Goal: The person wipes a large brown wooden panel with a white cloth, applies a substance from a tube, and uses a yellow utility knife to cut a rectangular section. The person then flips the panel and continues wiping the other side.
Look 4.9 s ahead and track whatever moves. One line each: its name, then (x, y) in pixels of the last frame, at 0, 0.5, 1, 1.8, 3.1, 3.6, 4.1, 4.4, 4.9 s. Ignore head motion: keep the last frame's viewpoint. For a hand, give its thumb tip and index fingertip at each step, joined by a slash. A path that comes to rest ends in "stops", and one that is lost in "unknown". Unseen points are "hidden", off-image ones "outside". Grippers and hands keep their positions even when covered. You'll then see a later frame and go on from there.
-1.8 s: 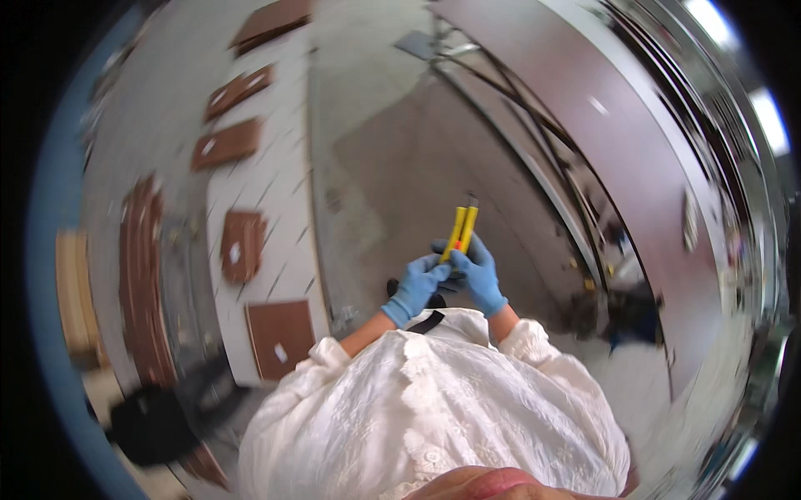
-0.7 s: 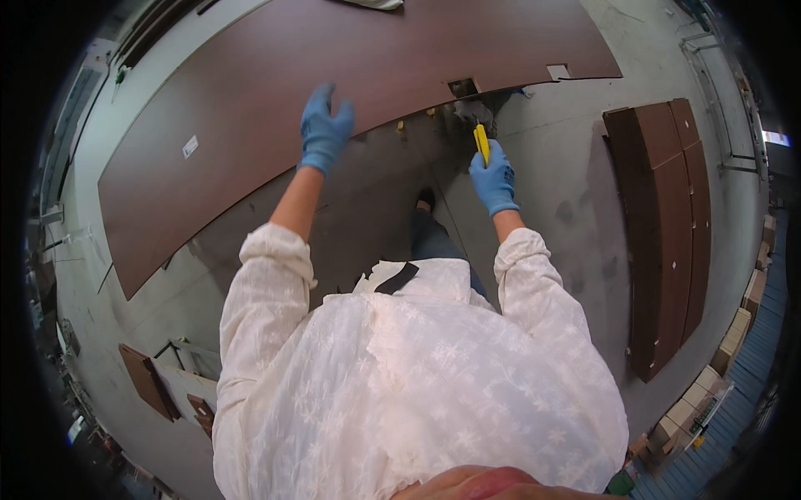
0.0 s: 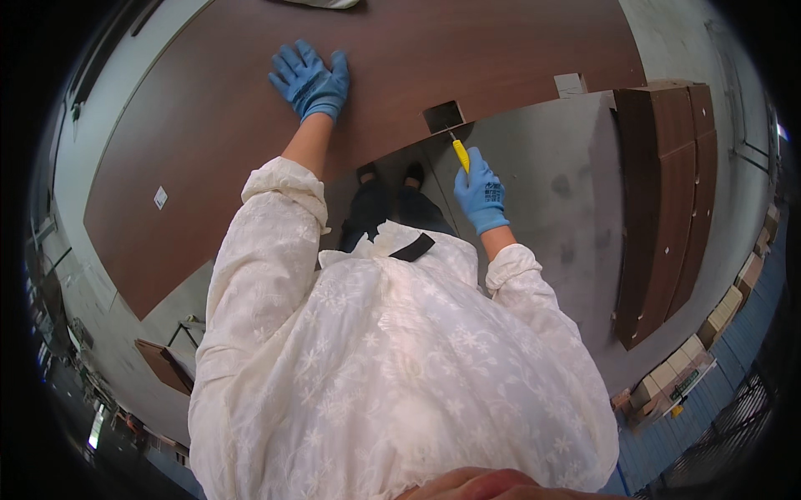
pair of yellow utility knives: (462, 155) (449, 152) (452, 155) (452, 150) (460, 124) (442, 175) (421, 170) (423, 172) (432, 172)
right hand: (460, 170)/(470, 150) (449, 169)/(458, 159) (451, 165)/(460, 161) (450, 171)/(459, 169) (457, 129)/(471, 111) (445, 149)/(441, 157) (437, 141)/(422, 149) (439, 142)/(426, 151) (438, 142)/(428, 145)

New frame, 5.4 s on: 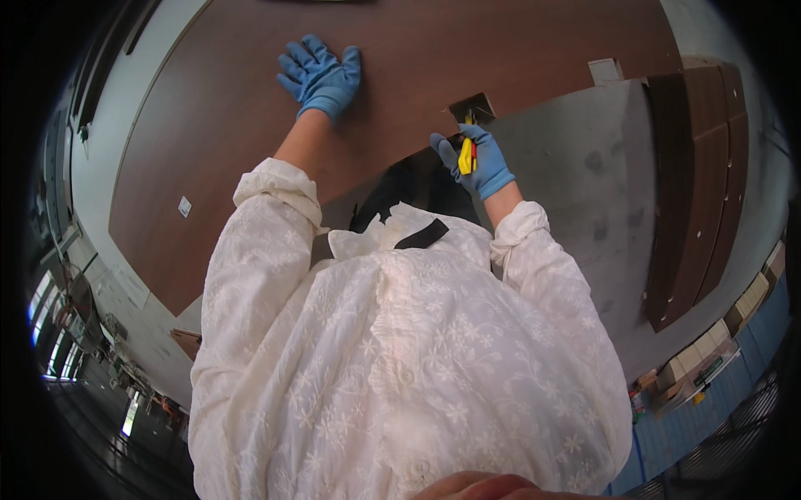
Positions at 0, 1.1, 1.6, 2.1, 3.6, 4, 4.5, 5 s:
pair of yellow utility knives: (468, 151) (474, 152) (473, 151) (469, 151) (509, 144) (508, 141) (506, 140) (511, 148)
right hand: (465, 125)/(448, 126) (468, 160)/(479, 165) (467, 159)/(479, 163) (464, 157)/(476, 162) (504, 151)/(515, 152) (503, 151)/(515, 153) (499, 147)/(511, 150) (504, 156)/(514, 157)

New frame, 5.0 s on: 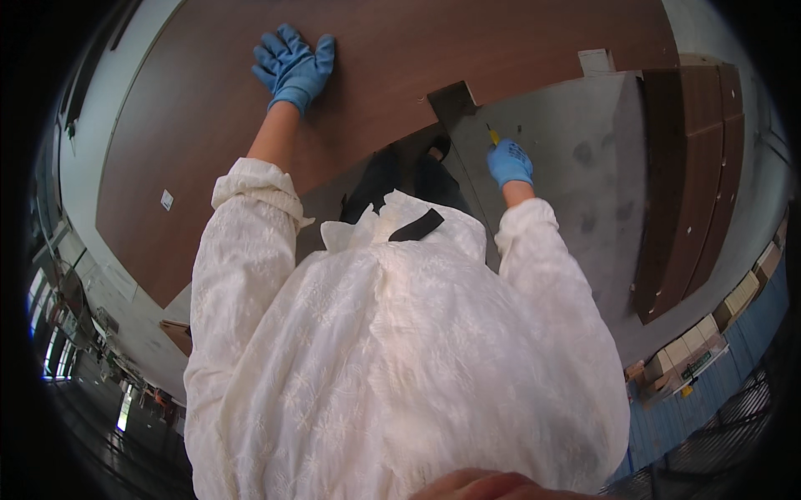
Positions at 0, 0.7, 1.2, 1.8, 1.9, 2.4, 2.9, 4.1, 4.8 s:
pair of yellow utility knives: (494, 137) (577, 140) (585, 109) (563, 103) (557, 100) (552, 106) (553, 118) (593, 78) (574, 101)
left hand: (329, 41)/(281, 25) (319, 40)/(274, 28) (313, 48)/(269, 35) outside outside outside stops
right hand: (487, 146)/(498, 147) (565, 139)/(569, 145) (575, 104)/(574, 112) (574, 85)/(568, 85) (571, 82)/(561, 82) (560, 86)/(553, 90) (557, 95)/(553, 103) (585, 78)/(605, 68) (572, 110)/(583, 99)

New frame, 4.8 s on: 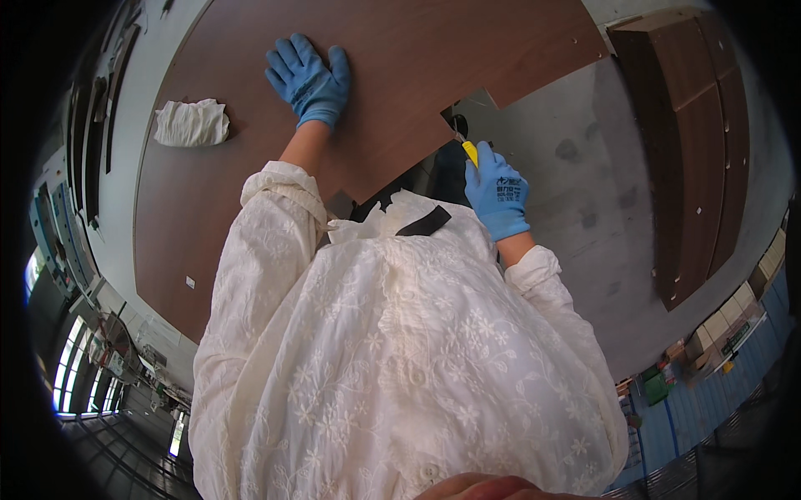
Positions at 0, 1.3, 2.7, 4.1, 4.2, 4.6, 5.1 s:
pair of yellow utility knives: (471, 152) (472, 157) (515, 138) (512, 132) stops
right hand: (469, 164)/(481, 146) (470, 166)/(476, 152) (512, 144)/(521, 131) (508, 138)/(517, 132) stops

